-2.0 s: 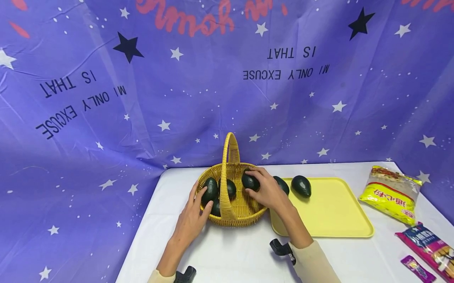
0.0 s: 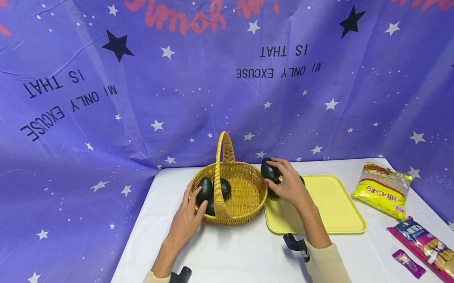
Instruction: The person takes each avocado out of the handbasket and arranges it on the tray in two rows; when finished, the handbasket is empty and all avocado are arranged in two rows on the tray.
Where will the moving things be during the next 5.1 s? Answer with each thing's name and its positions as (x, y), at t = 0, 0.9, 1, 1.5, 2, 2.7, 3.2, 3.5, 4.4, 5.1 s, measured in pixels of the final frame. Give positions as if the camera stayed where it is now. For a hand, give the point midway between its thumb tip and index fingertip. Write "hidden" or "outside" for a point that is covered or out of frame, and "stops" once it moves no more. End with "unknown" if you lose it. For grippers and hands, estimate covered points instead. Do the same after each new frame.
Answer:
dark green avocado: (270, 170) (283, 168) (284, 168) (290, 167) (296, 166) (305, 167) (311, 167) (314, 169) (317, 177) (316, 179)
right hand: (266, 171) (280, 170) (281, 169) (287, 169) (294, 168) (303, 168) (307, 169) (311, 171) (314, 178) (314, 181)

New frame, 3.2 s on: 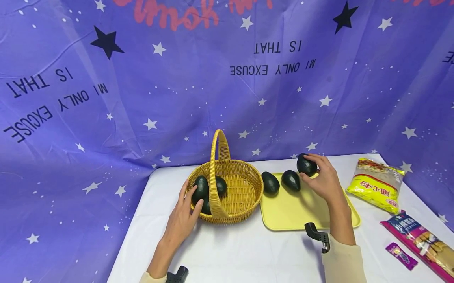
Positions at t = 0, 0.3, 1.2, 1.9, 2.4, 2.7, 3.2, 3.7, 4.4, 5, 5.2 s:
dark green avocado: (306, 164) (310, 166) (312, 174) stops
right hand: (303, 166) (307, 168) (309, 175) (309, 178) (310, 178) (310, 179) (309, 179) (309, 178) (308, 175) (307, 173) (306, 172)

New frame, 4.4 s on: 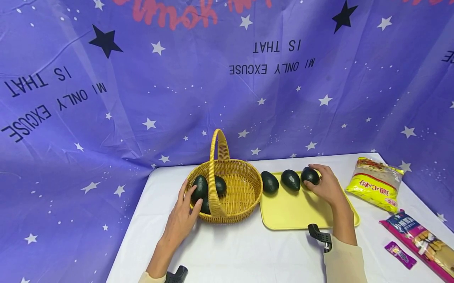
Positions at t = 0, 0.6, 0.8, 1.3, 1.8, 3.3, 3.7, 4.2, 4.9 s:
right hand: (307, 175) (306, 172) (305, 172) (301, 171) (297, 169) (278, 169) (273, 170) (266, 171) (255, 175)

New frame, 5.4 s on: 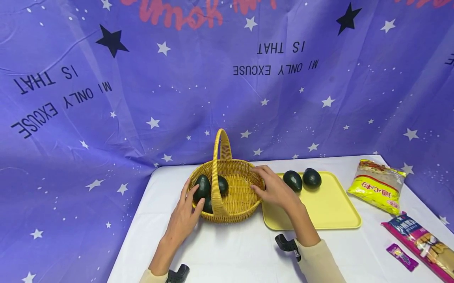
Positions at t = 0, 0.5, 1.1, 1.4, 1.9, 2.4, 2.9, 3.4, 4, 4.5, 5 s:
right hand: (250, 179) (244, 181) (235, 185) (228, 186) (220, 186) (218, 186) (216, 186) (210, 190) (214, 187) (219, 186) (223, 185)

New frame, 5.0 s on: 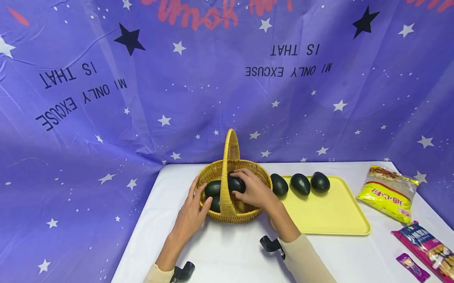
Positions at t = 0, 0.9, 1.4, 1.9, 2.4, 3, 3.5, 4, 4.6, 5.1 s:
dark green avocado: (236, 185) (244, 184) (250, 184) (259, 185) (270, 186) (281, 189) (281, 190) (286, 195) (290, 207) (288, 210)
right hand: (231, 185) (239, 186) (244, 186) (254, 188) (265, 190) (280, 193) (279, 194) (285, 200) (288, 209) (286, 212)

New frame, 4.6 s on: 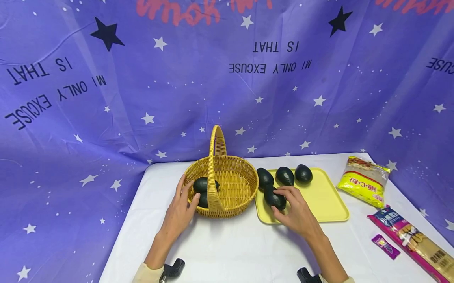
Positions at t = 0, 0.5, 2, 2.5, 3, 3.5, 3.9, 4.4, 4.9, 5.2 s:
right hand: (274, 201) (272, 204) (265, 193) (255, 189) (247, 188) (241, 188) (236, 188) (231, 188) (225, 189) (222, 188)

